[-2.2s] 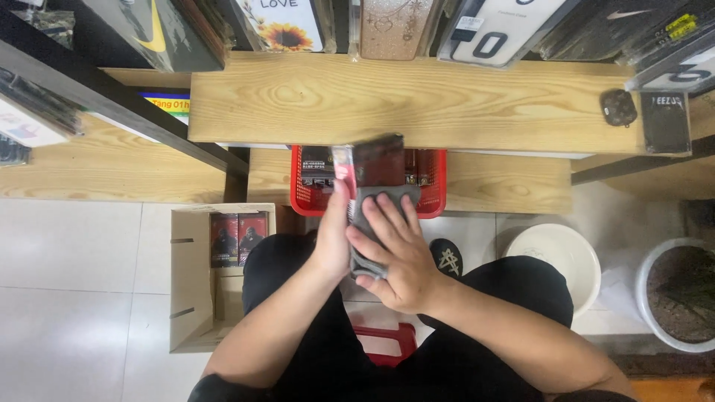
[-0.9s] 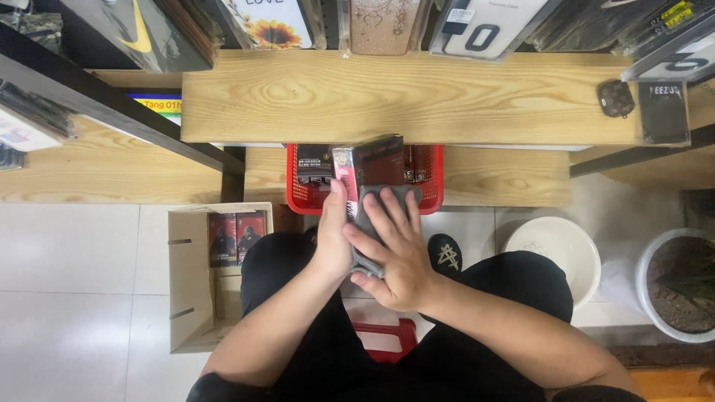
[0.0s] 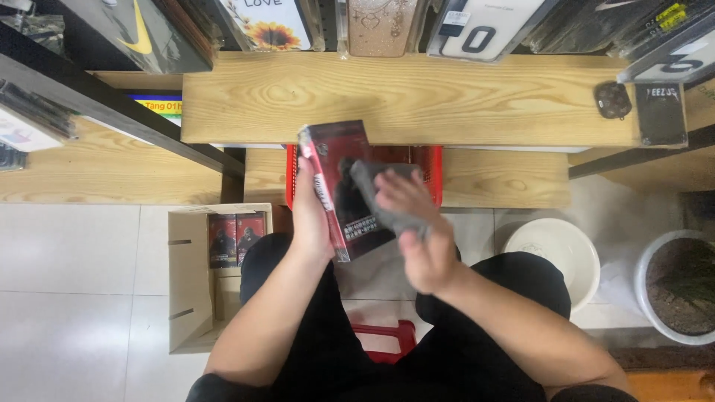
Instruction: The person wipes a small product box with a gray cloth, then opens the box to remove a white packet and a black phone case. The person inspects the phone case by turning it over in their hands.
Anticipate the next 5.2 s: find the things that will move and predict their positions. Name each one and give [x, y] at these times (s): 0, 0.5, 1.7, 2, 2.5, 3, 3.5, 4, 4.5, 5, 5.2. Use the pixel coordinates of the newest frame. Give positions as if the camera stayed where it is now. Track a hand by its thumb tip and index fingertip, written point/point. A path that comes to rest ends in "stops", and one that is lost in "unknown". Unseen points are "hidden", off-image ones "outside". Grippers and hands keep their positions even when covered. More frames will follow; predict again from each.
red and black product box: [344, 190] [338, 181] [407, 222] [400, 236] [404, 230] [404, 228] [404, 226] [401, 233] [413, 222] [409, 229] [403, 233]
gray cloth: [385, 199] [361, 225] [459, 183] [424, 211] [424, 198] [423, 194] [433, 181] [425, 201] [465, 180] [459, 189] [434, 195]
left hand: [307, 147]/[339, 148] [289, 156]/[334, 147] [393, 228]/[413, 174] [411, 245]/[419, 218] [401, 234]/[416, 192] [401, 232]/[415, 191] [388, 230]/[407, 181] [399, 241]/[414, 198] [400, 253]/[414, 187] [412, 259]/[414, 181] [406, 257]/[411, 183]
right hand: [409, 236]/[376, 196] [342, 281]/[320, 240] [508, 168]/[472, 152] [443, 269]/[405, 215] [438, 248]/[414, 197] [436, 236]/[412, 191] [448, 195]/[425, 162] [438, 254]/[415, 206] [495, 158]/[467, 153] [489, 195]/[450, 167] [456, 228]/[423, 192]

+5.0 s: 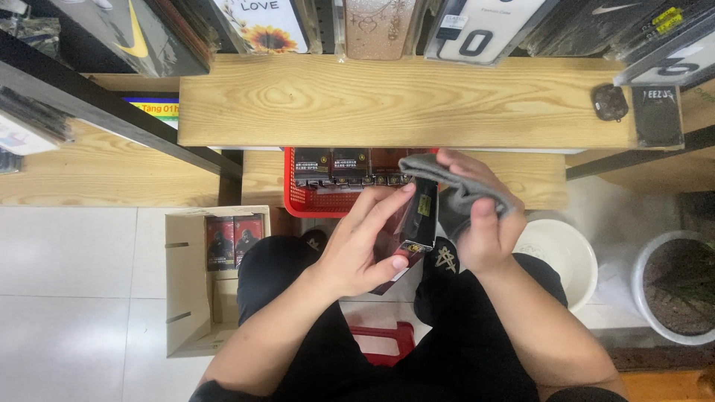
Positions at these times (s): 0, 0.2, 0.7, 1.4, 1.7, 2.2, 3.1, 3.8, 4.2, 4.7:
red and black product box: [407, 232] [401, 236] [407, 225] [403, 223] [401, 240] [394, 237] [396, 239] [393, 241] [393, 244] [401, 241]
gray cloth: [456, 192] [431, 198] [469, 199] [481, 179] [419, 199] [423, 201] [427, 203] [424, 213] [422, 210] [435, 201]
left hand: [409, 263]/[411, 184] [404, 261]/[408, 186] [407, 260]/[410, 187] [407, 254]/[407, 183] [418, 265]/[423, 203] [402, 260]/[384, 176] [408, 255]/[376, 169] stops
right hand: [486, 199]/[447, 170] [453, 232]/[420, 195] [515, 182]/[460, 179] [543, 142]/[495, 138] [475, 251]/[418, 199] [471, 249]/[413, 207] [466, 246]/[424, 209] [464, 263]/[415, 220] [464, 258]/[417, 212] [456, 205]/[422, 177]

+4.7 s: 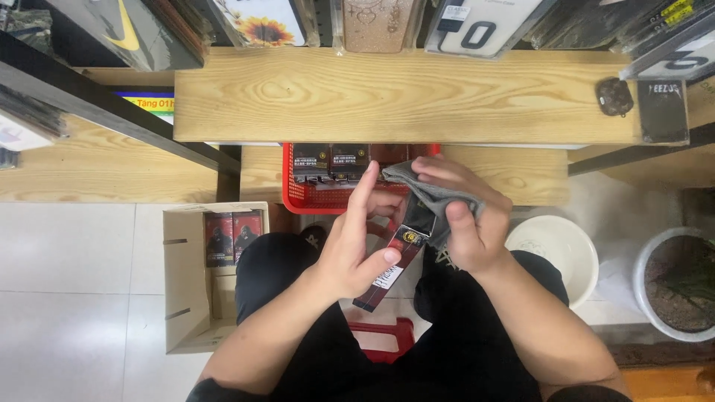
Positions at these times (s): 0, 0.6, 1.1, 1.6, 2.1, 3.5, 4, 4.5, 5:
red and black product box: [400, 240] [396, 247] [365, 220] [351, 193] [394, 250] [383, 203] [351, 194] [322, 181] [376, 216]
gray cloth: [436, 199] [420, 202] [444, 197] [370, 227] [420, 187] [448, 186] [430, 213] [415, 209] [432, 193]
left hand: [399, 254]/[372, 166] [399, 249]/[381, 167] [327, 192]/[345, 138] [310, 172]/[349, 156] [381, 206]/[412, 177] [407, 250]/[279, 156] [374, 228]/[238, 164] [369, 202]/[228, 172] [401, 241]/[276, 183]
right hand: [457, 204]/[422, 175] [455, 234]/[410, 200] [483, 173]/[450, 178] [346, 306]/[330, 246] [428, 214]/[414, 158] [484, 166]/[444, 138] [459, 175]/[418, 153] [444, 176]/[401, 161] [458, 163]/[418, 151]

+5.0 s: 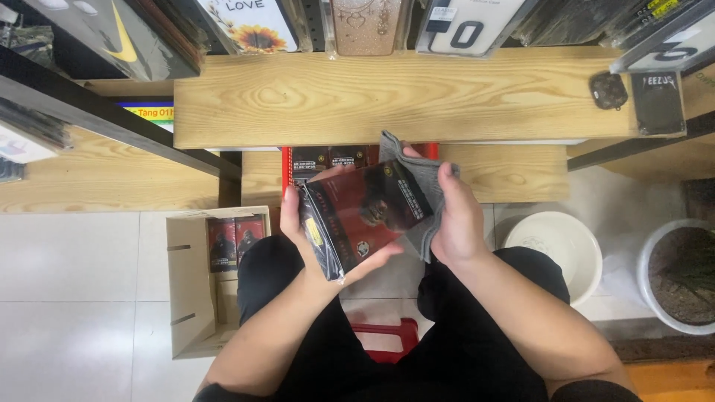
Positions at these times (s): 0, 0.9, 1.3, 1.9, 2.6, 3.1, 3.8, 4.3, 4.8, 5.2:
red and black product box: [366, 214] [343, 194] [346, 193] [354, 192] [361, 210] [385, 199] [381, 201] [388, 206] stops
gray cloth: [420, 190] [523, 116] [509, 108] [509, 107] [509, 117] stops
left hand: [392, 239]/[267, 186] [376, 225]/[266, 167] [373, 219]/[268, 161] [389, 224]/[278, 152] [380, 228]/[317, 138] [386, 208]/[360, 143] [387, 231]/[366, 157] [388, 237]/[379, 163] stops
right hand: [446, 160]/[408, 150] [592, 95]/[558, 78] [567, 97]/[536, 81] [468, 116]/[482, 103] [419, 156]/[414, 124] [408, 184]/[416, 157] [396, 196]/[397, 186] [404, 195]/[405, 194] [414, 190]/[407, 185] [416, 174]/[410, 161]

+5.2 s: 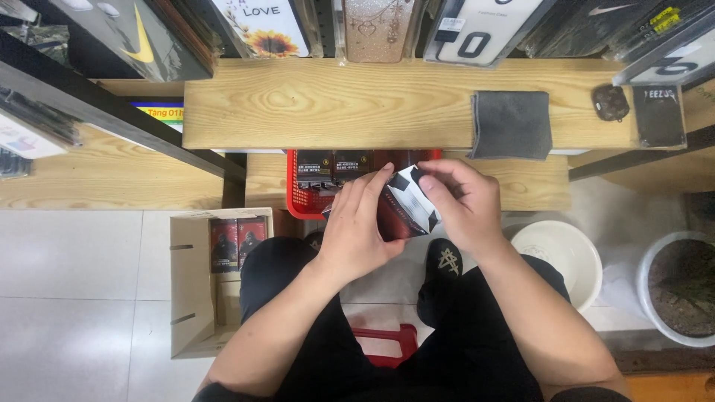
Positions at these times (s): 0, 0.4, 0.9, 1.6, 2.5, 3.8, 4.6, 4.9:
red and black product box: [400, 210] [406, 212] [389, 202] [371, 192] [424, 149] [346, 164] [293, 110] [300, 115]
stack of white packets: [412, 202] [410, 208] [394, 199] [370, 178] hidden [431, 167] [465, 133] [448, 147]
left hand: [396, 241]/[389, 165] [407, 242]/[389, 164] [399, 234]/[388, 170] [398, 221]/[330, 145] [389, 193]/[383, 173] [301, 153]/[298, 149] [294, 153]/[279, 150] [300, 143]/[296, 147]
right hand: [425, 178]/[418, 166] [444, 168]/[440, 149] [423, 197]/[409, 188] [394, 212]/[408, 198] [491, 149]/[510, 140] [439, 144]/[431, 144] [518, 114]/[514, 122] [491, 122]/[487, 128]

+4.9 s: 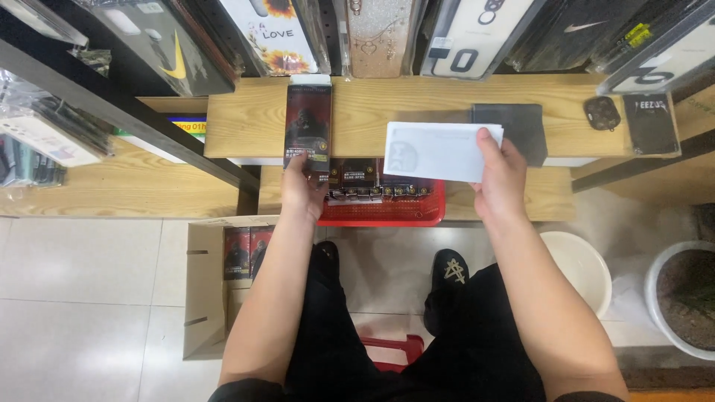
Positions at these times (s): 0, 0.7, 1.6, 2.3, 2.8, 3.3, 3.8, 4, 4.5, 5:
stack of white packets: [442, 152] [409, 139] [393, 115] [401, 121] [391, 141] [391, 122] [390, 123] [391, 123] [392, 123] [384, 90]
single white packet: hidden hidden hidden hidden hidden hidden hidden hidden [397, 125] [397, 150]
left hand: [308, 150]/[304, 154] [413, 157]/[411, 131] [391, 125]/[381, 100] [391, 131]/[389, 113] [391, 135]/[376, 124] [386, 132]/[368, 107] [379, 135]/[366, 108] [379, 136]/[366, 109] [386, 141]/[376, 116] [370, 129]/[367, 123]
right hand: [480, 128]/[478, 135] [403, 133]/[412, 118] [394, 130]/[405, 111] [403, 135]/[408, 130] [394, 154]/[399, 151] [406, 134]/[415, 128] [400, 143]/[418, 121] [392, 148]/[417, 119] [399, 148]/[421, 120] [410, 168]/[409, 166]

